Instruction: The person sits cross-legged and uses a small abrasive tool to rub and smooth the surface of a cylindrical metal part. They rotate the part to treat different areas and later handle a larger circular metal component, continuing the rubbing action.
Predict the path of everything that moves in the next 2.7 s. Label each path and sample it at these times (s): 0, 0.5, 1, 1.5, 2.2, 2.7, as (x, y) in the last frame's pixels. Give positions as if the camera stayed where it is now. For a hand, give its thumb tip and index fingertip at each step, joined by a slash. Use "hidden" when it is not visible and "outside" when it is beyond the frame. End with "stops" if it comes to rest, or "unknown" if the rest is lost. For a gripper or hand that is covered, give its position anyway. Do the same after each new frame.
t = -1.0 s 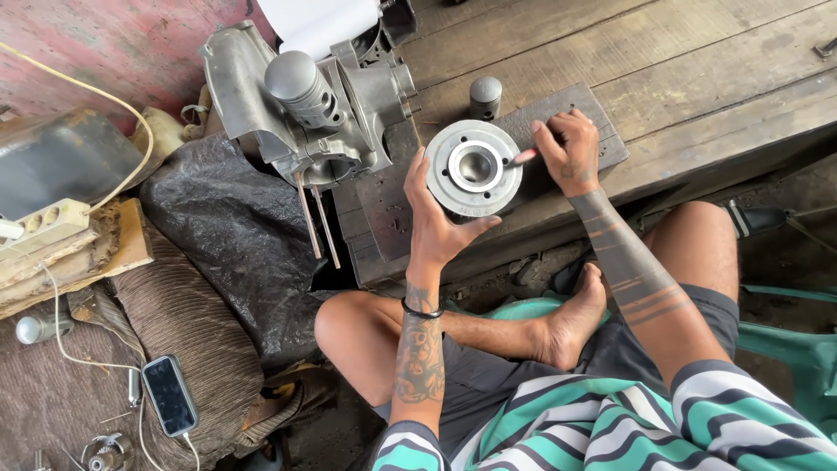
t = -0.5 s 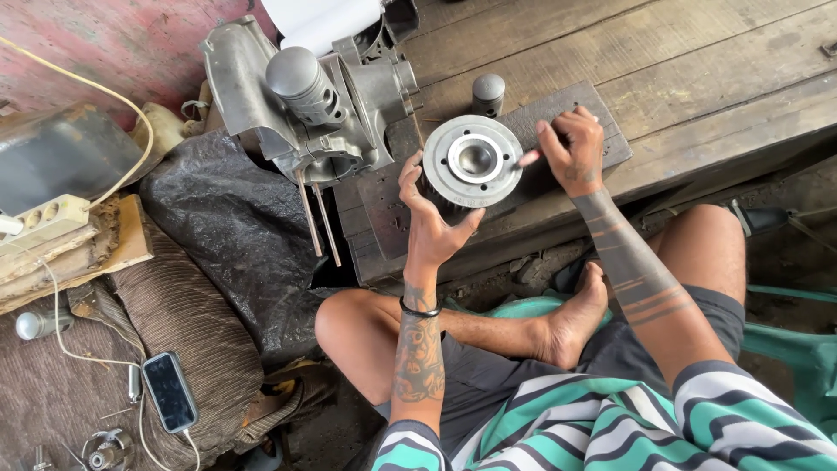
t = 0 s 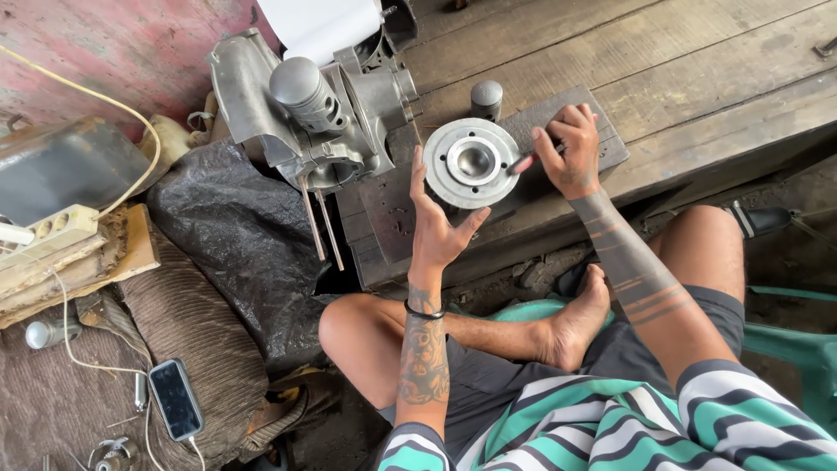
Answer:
thin red abrasive tool: (538, 156) (540, 155) (545, 162) (553, 163) (533, 142) (522, 153)
right hand: (533, 127)/(554, 149) (523, 162)/(538, 159) (520, 175)/(532, 169) (529, 176)/(541, 170) (504, 152)/(523, 140) (490, 167)/(519, 159)

